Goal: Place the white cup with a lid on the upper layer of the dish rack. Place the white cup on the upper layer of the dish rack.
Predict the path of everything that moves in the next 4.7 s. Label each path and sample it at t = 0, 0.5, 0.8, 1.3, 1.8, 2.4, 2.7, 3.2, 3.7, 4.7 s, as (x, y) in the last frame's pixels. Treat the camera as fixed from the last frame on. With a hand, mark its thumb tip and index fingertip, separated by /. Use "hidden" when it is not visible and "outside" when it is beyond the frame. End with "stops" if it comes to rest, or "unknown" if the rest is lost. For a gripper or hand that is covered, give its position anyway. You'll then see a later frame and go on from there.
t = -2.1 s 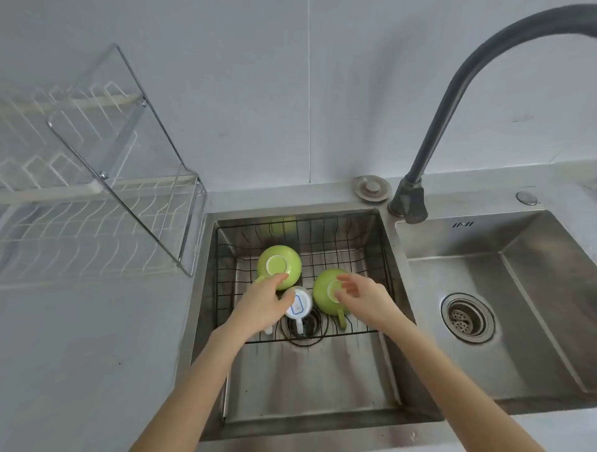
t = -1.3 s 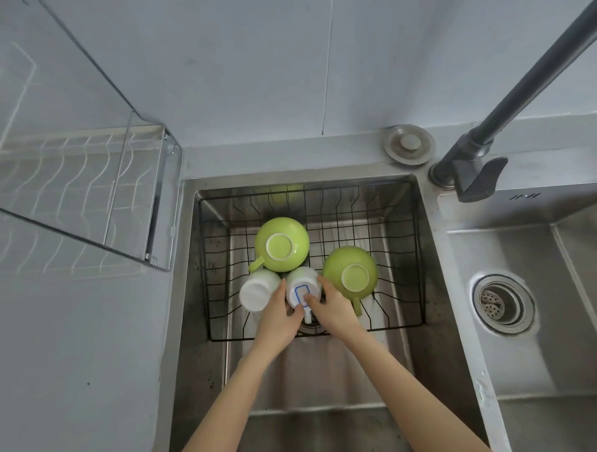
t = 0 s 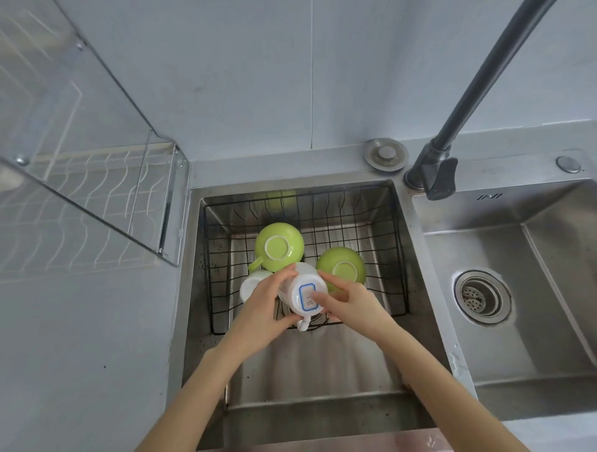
white cup with blue label: (304, 290) (281, 315) (195, 347) outside outside outside outside outside outside outside
left hand: (305, 316)/(300, 270) (290, 347)/(277, 290) (204, 395)/(177, 308) unknown
right hand: (313, 293)/(314, 268) (305, 332)/(287, 280) (221, 370)/(195, 303) outside unknown

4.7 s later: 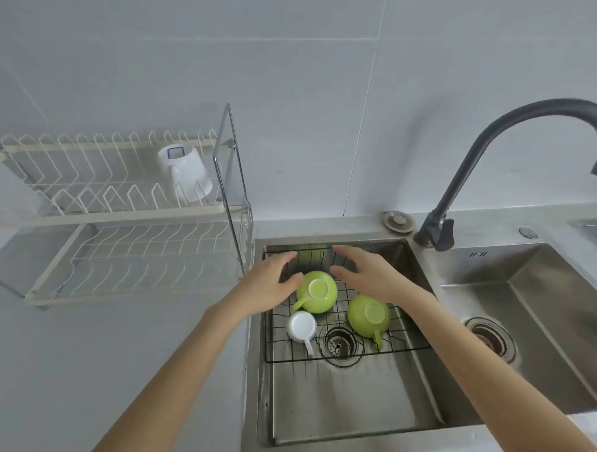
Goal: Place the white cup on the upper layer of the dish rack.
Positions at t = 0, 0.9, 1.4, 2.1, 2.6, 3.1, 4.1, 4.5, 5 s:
plain white cup: (301, 327) (302, 328) (305, 328) (317, 314) (314, 312) (265, 289) (62, 135) (73, 157) (97, 176)
left hand: (303, 271)/(298, 246) (302, 325)/(294, 317) (306, 331)/(295, 315) (321, 327)/(314, 293) (318, 332)/(307, 291) (260, 304)/(248, 250) (43, 144)/(54, 99) (41, 160)/(66, 129) (86, 178)/(97, 152)
right hand: (330, 267)/(331, 243) (309, 318)/(313, 313) (313, 315)/(313, 313) (329, 300)/(320, 308) (328, 323)/(322, 298) (267, 300)/(276, 269) (57, 141)/(89, 114) (79, 164)/(105, 134) (93, 180)/(115, 155)

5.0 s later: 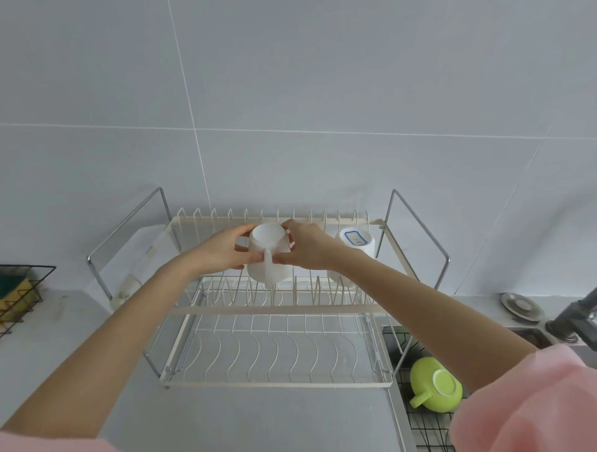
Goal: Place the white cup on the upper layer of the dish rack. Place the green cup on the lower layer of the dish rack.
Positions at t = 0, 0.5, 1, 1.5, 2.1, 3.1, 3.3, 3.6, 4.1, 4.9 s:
green cup: (504, 422) (504, 422) (504, 422) (504, 422) (504, 422) (506, 415) (500, 417) (497, 419) (506, 417) outside
left hand: (269, 257)/(270, 228) (263, 247)/(256, 216) (345, 235)/(338, 193) (519, 277)/(501, 221) (566, 342)/(537, 299) (528, 417)/(500, 403) (521, 421)/(495, 408) (514, 421)/(479, 406) (518, 413)/(491, 402) outside/(480, 446)
right hand: (273, 259)/(282, 232) (285, 255)/(289, 216) (387, 262)/(377, 213) (538, 302)/(529, 239) (596, 357)/(573, 315) (531, 417)/(520, 397) (526, 414)/(516, 395) (519, 411)/(512, 395) (527, 403)/(521, 391) outside/(530, 432)

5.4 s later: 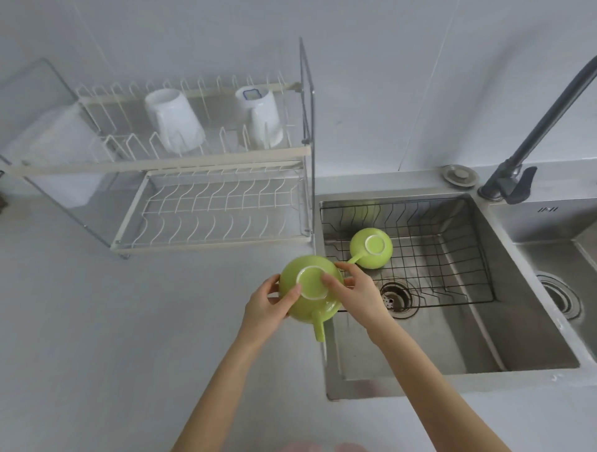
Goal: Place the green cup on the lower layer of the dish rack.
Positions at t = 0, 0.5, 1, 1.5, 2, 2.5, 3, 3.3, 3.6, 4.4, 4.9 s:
green cup: (311, 289) (257, 240) (258, 218) (259, 220) (264, 206) stops
left hand: (299, 286)/(287, 275) (243, 228)/(242, 228) (247, 203)/(246, 217) (252, 227)/(242, 217) (263, 223)/(243, 197) (264, 217)/(243, 193) (247, 221)/(234, 194) (254, 240)/(247, 211) (285, 260)/(279, 228) (382, 250)/(370, 224) (381, 241)/(362, 227)
right hand: (322, 273)/(331, 261) (265, 221)/(282, 213) (266, 201)/(279, 201) (260, 220)/(275, 199) (266, 210)/(282, 188) (266, 205)/(281, 182) (267, 219)/(278, 190) (276, 243)/(286, 210) (312, 264)/(322, 229) (394, 256)/(400, 235) (386, 251)/(390, 247)

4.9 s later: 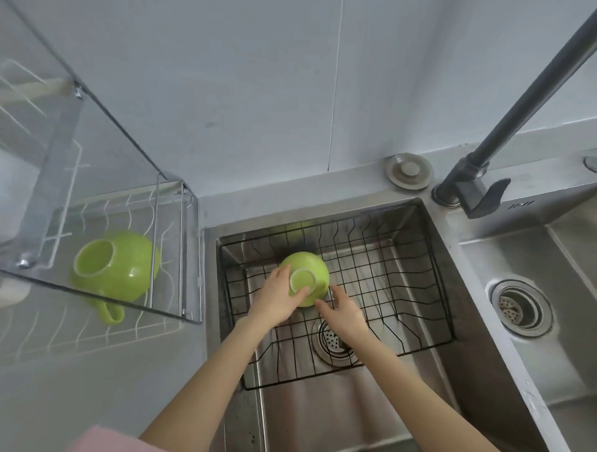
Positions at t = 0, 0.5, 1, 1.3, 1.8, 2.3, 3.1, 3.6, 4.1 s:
green cup: (304, 278) (306, 279) (306, 283) (315, 300) (297, 356) (183, 390) (28, 324) (29, 292) (31, 291)
left hand: (309, 285)/(287, 259) (305, 273)/(287, 252) (302, 278)/(285, 255) (304, 304)/(289, 278) (276, 389)/(256, 341) (135, 448)/(123, 379) outside outside outside
right hand: (315, 298)/(326, 281) (312, 288)/(326, 278) (315, 290)/(326, 281) (323, 302)/(336, 284) (311, 368)/(321, 337) (164, 411)/(197, 369) outside/(21, 293) outside/(23, 273) outside/(21, 270)

